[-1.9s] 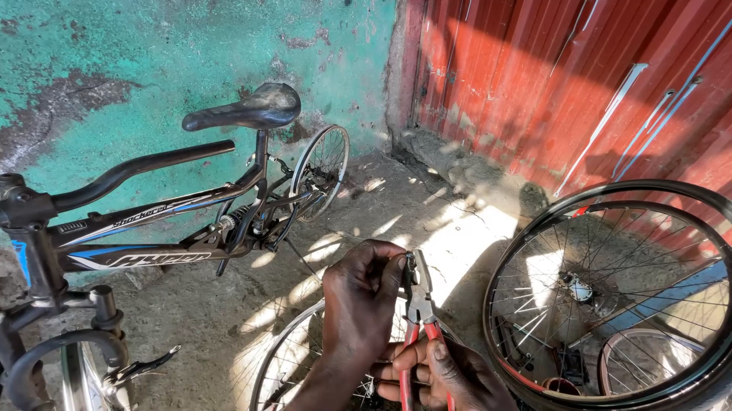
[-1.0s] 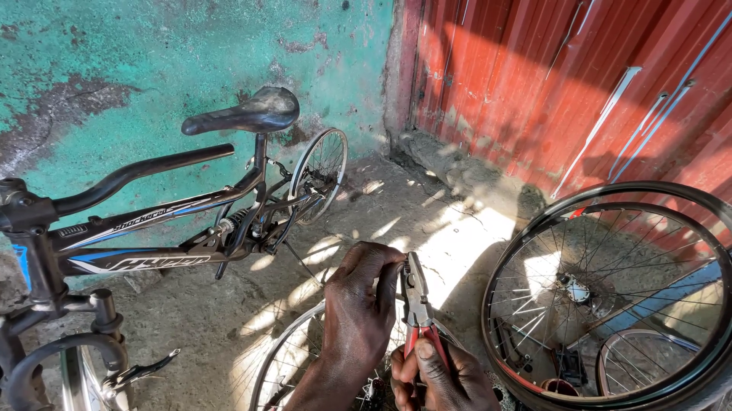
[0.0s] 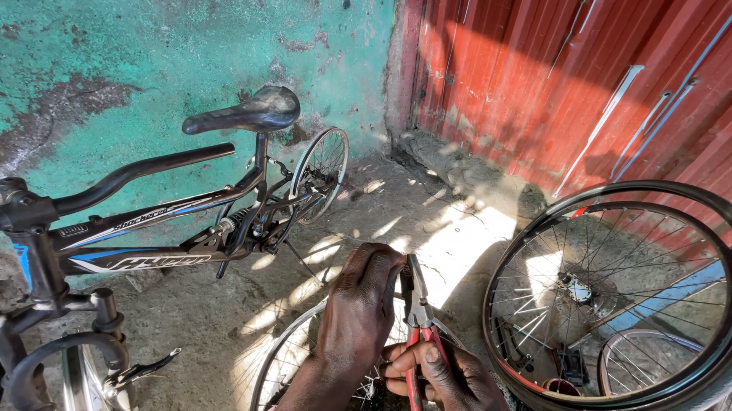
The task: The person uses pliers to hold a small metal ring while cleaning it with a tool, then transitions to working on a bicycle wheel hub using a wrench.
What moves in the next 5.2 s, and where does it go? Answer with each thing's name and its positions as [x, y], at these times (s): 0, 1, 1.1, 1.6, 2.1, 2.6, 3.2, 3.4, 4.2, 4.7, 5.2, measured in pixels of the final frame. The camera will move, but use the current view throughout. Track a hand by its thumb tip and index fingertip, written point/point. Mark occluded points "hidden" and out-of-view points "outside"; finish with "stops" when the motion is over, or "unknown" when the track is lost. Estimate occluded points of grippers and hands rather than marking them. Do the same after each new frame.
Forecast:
right hand: [428, 350]/[401, 366] [414, 356]/[400, 378] [411, 358]/[401, 380] [405, 348]/[398, 372] [432, 344]/[401, 366] [424, 348]/[405, 376] [451, 335]/[404, 363] [448, 336]/[406, 332] [429, 342]/[402, 366] [424, 342]/[408, 375] [419, 346]/[406, 373]

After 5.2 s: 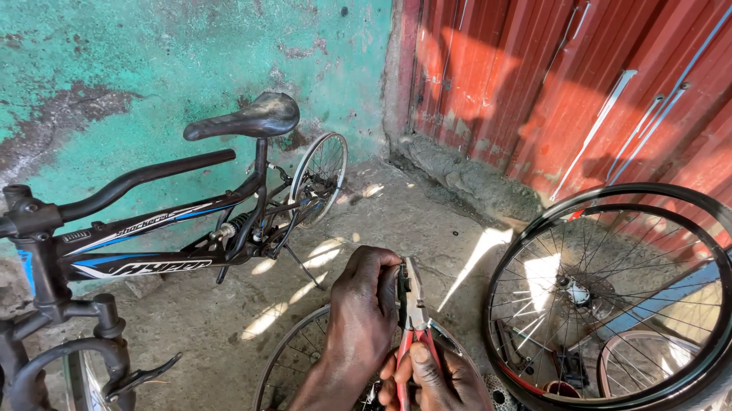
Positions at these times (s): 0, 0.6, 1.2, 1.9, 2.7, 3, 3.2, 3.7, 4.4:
red-handled pliers: [415, 326] [419, 328] [424, 326] [421, 328] [420, 331] [420, 331] [420, 331] [421, 334] [480, 295]
small metal ring: [403, 267] [405, 268] [408, 266] [404, 267] [402, 272] [401, 272] [401, 270] [410, 276] [422, 284]
left hand: [398, 277]/[395, 269] [397, 277]/[396, 270] [397, 274]/[399, 271] [394, 277]/[395, 271] [399, 278]/[397, 277] [394, 280]/[395, 282] [395, 279]/[395, 278] [393, 280]/[396, 281] [415, 292]/[412, 290]
right hand: [418, 352]/[405, 379] [420, 354]/[402, 372] [427, 353]/[403, 366] [414, 357]/[406, 371] [411, 356]/[399, 371] [412, 360]/[403, 357] [412, 357]/[403, 369] [414, 361]/[404, 364] [453, 319]/[444, 310]

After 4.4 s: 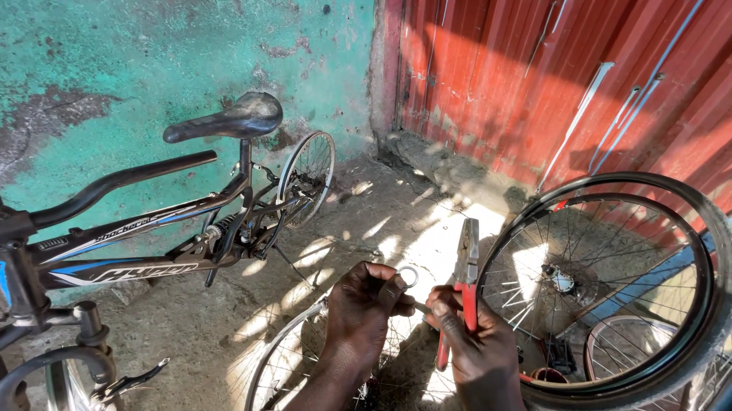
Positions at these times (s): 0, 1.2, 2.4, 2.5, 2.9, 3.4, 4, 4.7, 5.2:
red-handled pliers: [465, 285] [433, 298] [426, 315] [425, 316] [435, 318] [446, 327] [443, 330] [448, 330] [470, 305]
small metal ring: [407, 276] [380, 270] [379, 272] [378, 274] [384, 281] [391, 299] [393, 304] [402, 307] [392, 286]
left hand: [401, 285]/[398, 282] [377, 271]/[381, 270] [377, 267]/[378, 272] [378, 267]/[379, 273] [407, 296]/[376, 302] [418, 318]/[379, 322] [417, 324]/[387, 332] [427, 321]/[393, 342] [384, 274]/[405, 299]
right hand: [439, 310]/[430, 301] [429, 328]/[417, 312] [429, 345]/[421, 343] [422, 341]/[424, 344] [435, 333]/[460, 318] [457, 351]/[452, 315] [461, 351]/[449, 311] [466, 347]/[450, 327] [450, 323]/[436, 319]

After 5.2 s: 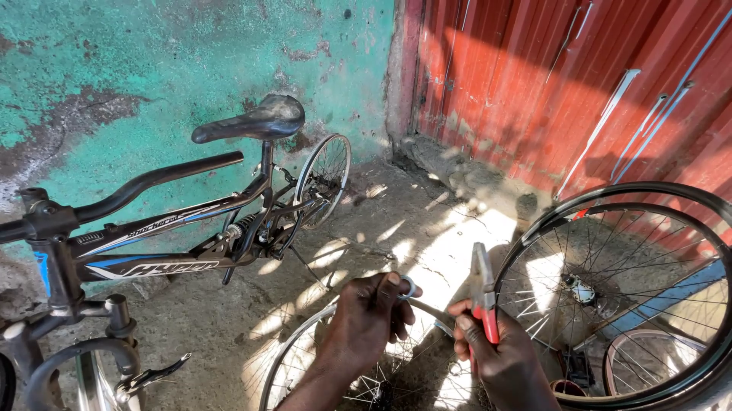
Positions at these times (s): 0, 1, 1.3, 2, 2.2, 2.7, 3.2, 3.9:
red-handled pliers: [483, 308] [496, 288] [493, 288] [490, 287] [466, 292] [439, 316] stops
small metal ring: [405, 287] [443, 299] [440, 303] [430, 298] [414, 282] [392, 263] [399, 264] [397, 266]
left hand: [398, 275]/[418, 300] [432, 295]/[436, 296] [435, 313]/[441, 289] [434, 310]/[442, 309] [411, 285]/[420, 274] [387, 258]/[398, 261] [399, 261]/[409, 262] [397, 263]/[408, 259]
right hand: [463, 326]/[449, 321] [454, 311]/[456, 287] [454, 308]/[455, 285] [459, 301]/[455, 280] [455, 322]/[449, 299] [441, 358]/[428, 331] [436, 349]/[435, 317] [432, 344]/[442, 306]

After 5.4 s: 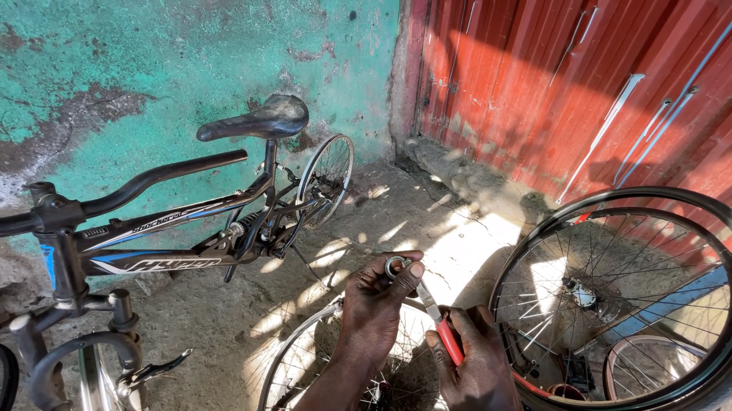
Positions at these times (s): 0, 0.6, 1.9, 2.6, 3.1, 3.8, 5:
red-handled pliers: [438, 320] [438, 323] [478, 294] [493, 280] [481, 284] [463, 293] [426, 319]
small metal ring: [396, 267] [398, 271] [414, 268] [441, 285] [429, 276] [429, 275] [407, 260]
left hand: [421, 271]/[424, 264] [423, 274]/[426, 264] [409, 261]/[439, 258] [428, 275]/[434, 271] [425, 279]/[424, 271] [428, 275]/[427, 270] [399, 267]/[403, 259]
right hand: [436, 346]/[440, 339] [446, 356]/[431, 334] [442, 313]/[445, 295] [454, 301]/[460, 279] [462, 298]/[459, 276] [441, 308]/[435, 293] [432, 345]/[415, 346]

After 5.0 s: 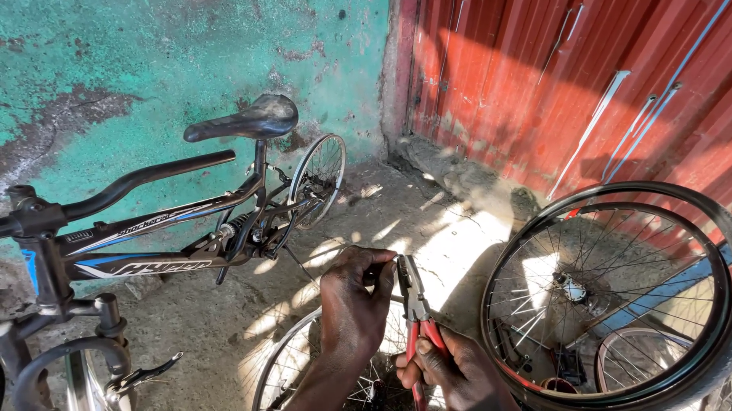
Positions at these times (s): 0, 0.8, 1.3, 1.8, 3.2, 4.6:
small metal ring: [399, 263] [402, 266] [405, 265] [404, 265] [407, 270] [381, 258]
left hand: [391, 269]/[395, 262] [392, 273]/[400, 265] [399, 275]/[400, 264] [397, 268]/[399, 264] [394, 275]/[402, 267] [376, 257]/[380, 246]
right hand: [425, 347]/[408, 348] [423, 344]/[403, 335] [424, 339]/[396, 332] [437, 333]/[388, 336] [429, 328]/[399, 347] [429, 363]/[398, 353]

